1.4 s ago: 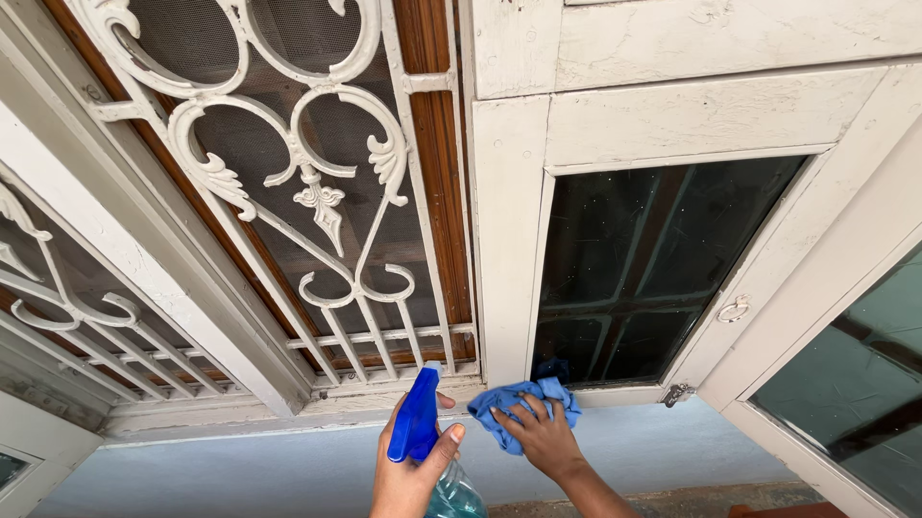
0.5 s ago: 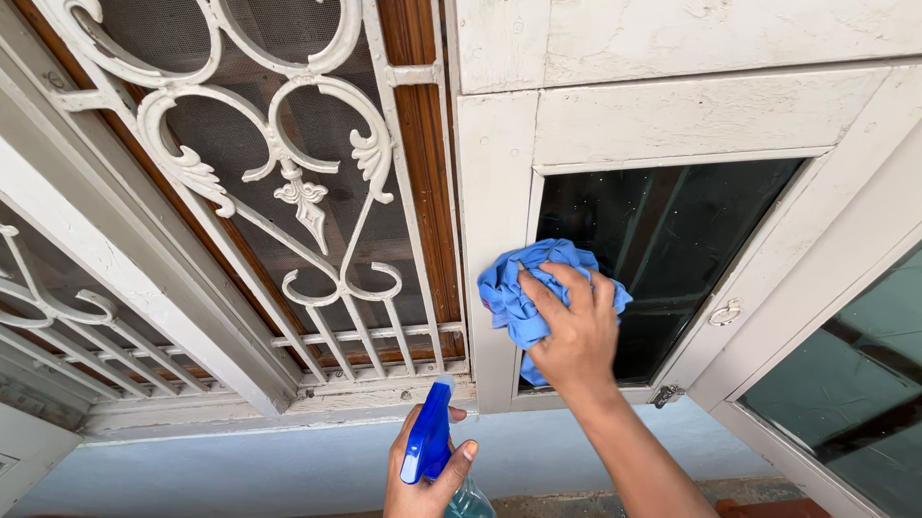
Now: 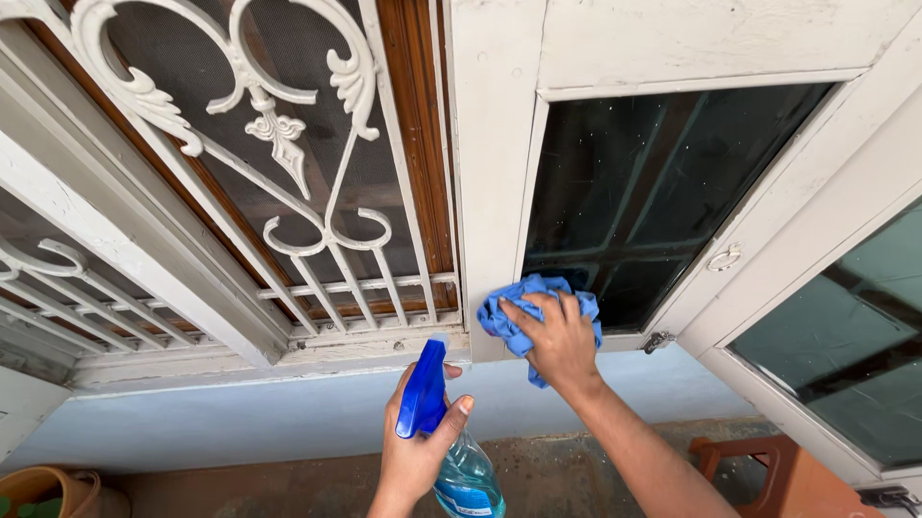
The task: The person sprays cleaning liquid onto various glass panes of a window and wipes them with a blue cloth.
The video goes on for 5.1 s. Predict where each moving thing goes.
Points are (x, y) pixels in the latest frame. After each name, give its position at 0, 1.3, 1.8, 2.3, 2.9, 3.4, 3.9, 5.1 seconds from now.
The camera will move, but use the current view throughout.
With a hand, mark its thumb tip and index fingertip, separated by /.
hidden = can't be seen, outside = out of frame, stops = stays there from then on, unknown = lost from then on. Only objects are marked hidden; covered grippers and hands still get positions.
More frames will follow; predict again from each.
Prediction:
spray bottle with blue trigger: (449, 446) (458, 492) (548, 317) (803, 293) (767, 399) (601, 342) (519, 366) (711, 344)
blue cloth: (536, 317) (670, 395) outside outside outside outside outside outside
left hand: (470, 403)/(452, 375) (497, 436)/(471, 393) unknown
right hand: (520, 329)/(504, 304) (665, 402)/(659, 368) outside unknown

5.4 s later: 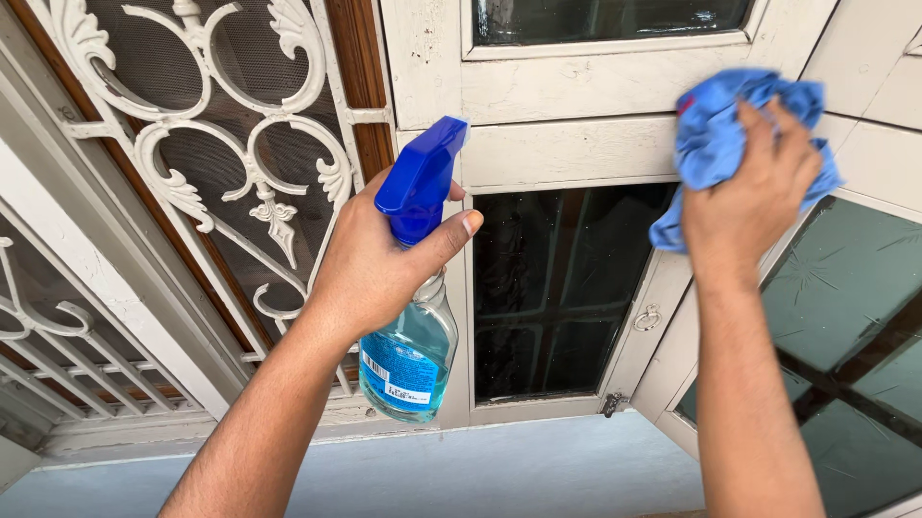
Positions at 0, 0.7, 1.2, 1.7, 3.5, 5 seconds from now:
spray bottle with blue trigger: (412, 302) (375, 266) (340, 166) (283, 201) (296, 243) (484, 278)
blue cloth: (738, 144) (670, 57) outside hidden outside (806, 17)
left hand: (480, 224)/(450, 199) (448, 174)/(419, 147) (414, 39)/(391, 39) (354, 67)/(325, 63) (359, 126)/(332, 110) (580, 188)/(540, 159)

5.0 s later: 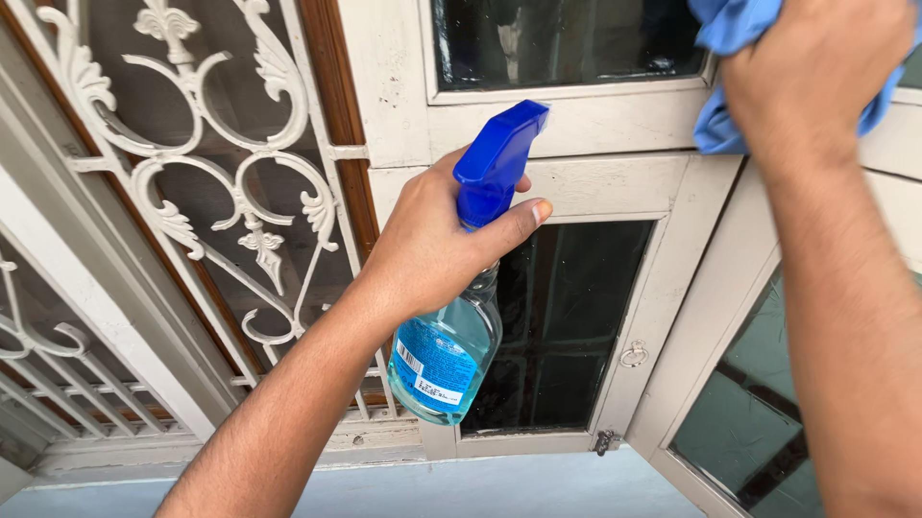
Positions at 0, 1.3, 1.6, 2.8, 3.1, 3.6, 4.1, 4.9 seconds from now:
spray bottle with blue trigger: (458, 295) (459, 445) (437, 450) (373, 478) (371, 487) (388, 511) outside outside
blue cloth: (764, 58) (585, 352) (612, 305) (494, 384) (521, 440) (628, 424) (650, 439) (498, 451)
small white four-pane window shutter: (547, 331) (547, 331) (547, 331) (547, 331) (547, 331) (547, 331) (544, 335) (505, 381)
left hand: (544, 212)/(513, 186) (490, 393)/(478, 367) (465, 409)/(454, 383) (401, 451)/(393, 425) (400, 460)/(394, 435) (418, 481)/(411, 456) (456, 494)/(450, 471) outside
right hand: (768, 8)/outside (558, 370)/(546, 338) (571, 310)/(598, 277) (460, 397)/(464, 377) (514, 455)/(484, 432) (627, 426)/(670, 379) (644, 416)/(645, 372) outside

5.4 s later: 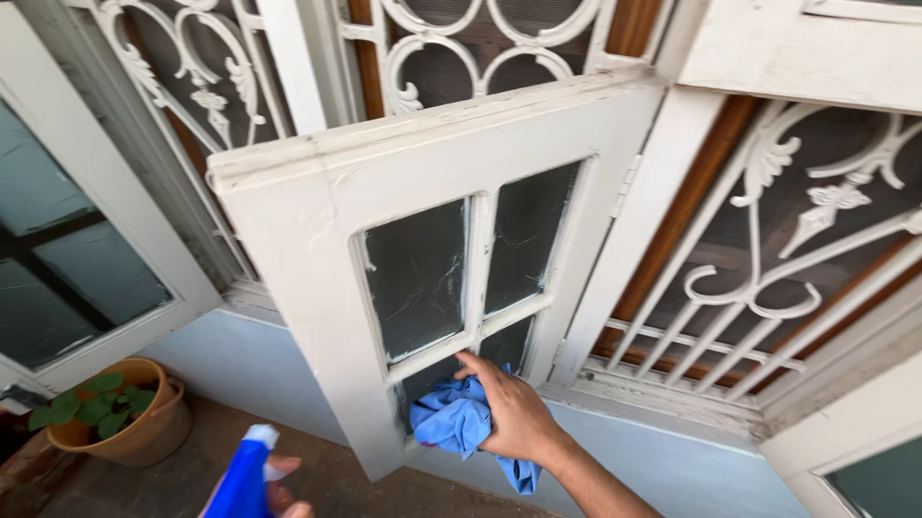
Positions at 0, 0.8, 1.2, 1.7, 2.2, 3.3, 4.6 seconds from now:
spray bottle with blue trigger: (242, 489) (312, 383) (324, 358) (262, 360) (287, 378) (279, 335) (272, 376)
blue cloth: (464, 423) (388, 340) (414, 368) (409, 436) (410, 423) (429, 291) (376, 232)
small white four-pane window shutter: (468, 281) (363, 240) (347, 244) stops
left hand: (311, 494)/(276, 456) (337, 357)/(336, 333) (356, 352)/(353, 336) (301, 348)/(283, 324) (320, 378)/(310, 347) (317, 322)/(295, 301) (305, 361)/(302, 336)
right hand: (453, 433)/(458, 351) (385, 350)/(395, 278) (408, 375)/(419, 345) (413, 437)/(425, 421) (408, 429)/(422, 398) (424, 288)/(451, 270) (368, 250)/(401, 197)

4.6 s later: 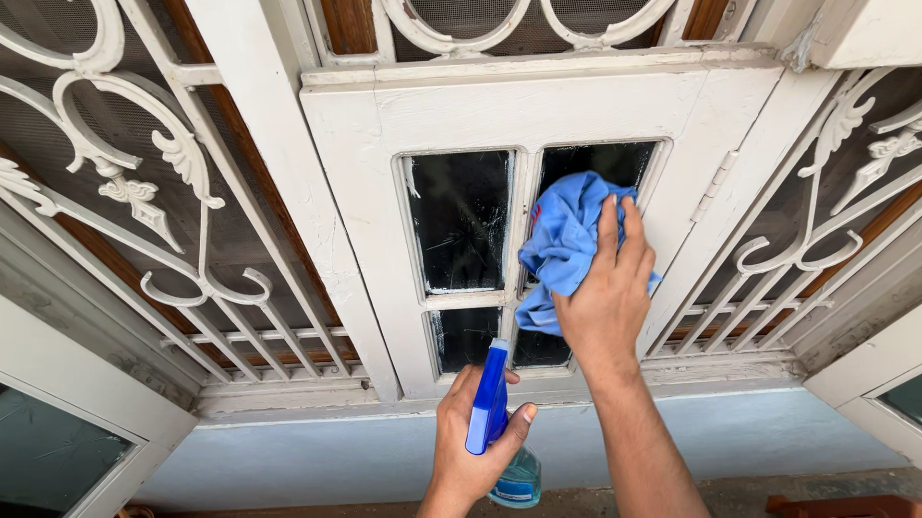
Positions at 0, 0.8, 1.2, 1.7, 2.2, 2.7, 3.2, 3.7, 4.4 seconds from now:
spray bottle with blue trigger: (500, 432) (498, 430) (481, 432) (490, 433) (442, 454) (410, 451) (411, 445) (450, 469) (427, 477)
blue cloth: (573, 245) (584, 224) (549, 242) (542, 310) (442, 202) (467, 318) (482, 293) (460, 244) (474, 207)
left hand: (536, 408)/(512, 379) (531, 408)/(511, 384) (516, 410)/(495, 386) (520, 407)/(501, 383) (468, 428)/(450, 398) (440, 427)/(422, 399) (447, 425)/(430, 401) (483, 447)/(464, 422) (463, 454)/(444, 431)
right hand: (554, 267)/(614, 201) (565, 242)/(632, 167) (534, 243)/(585, 187) (522, 326)/(530, 287) (412, 237)/(418, 175) (457, 323)/(431, 297) (482, 284)/(464, 255) (459, 271)/(461, 210) (453, 227)/(437, 181)

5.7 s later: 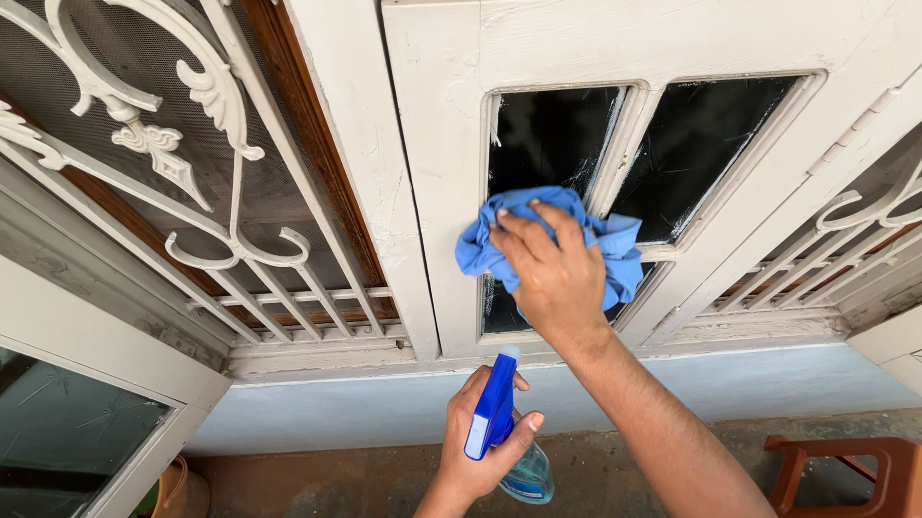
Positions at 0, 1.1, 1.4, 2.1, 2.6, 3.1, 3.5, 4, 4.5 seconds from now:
spray bottle with blue trigger: (509, 436) (528, 445) (525, 447) (529, 435) (549, 441) (464, 445) (441, 458) (441, 465) (419, 459)
blue cloth: (545, 248) (486, 174) (559, 102) (470, 98) (835, 85) (480, 103) (513, 283) (448, 176) (443, 301)
left hand: (542, 417)/(522, 384) (568, 430)/(550, 394) (565, 429)/(546, 392) (569, 421)/(549, 387) (590, 427)/(568, 392) (485, 416)/(463, 384) (458, 426)/(440, 398) (453, 431)/(437, 403) (440, 428)/(420, 405)
right hand: (519, 246)/(497, 232) (464, 204)/(468, 152) (550, 107)/(513, 36) (421, 71)/outside (816, 32)/outside (449, 133)/(412, 35) (464, 307)/(435, 280) (454, 213)/(449, 129) (428, 313)/(389, 289)

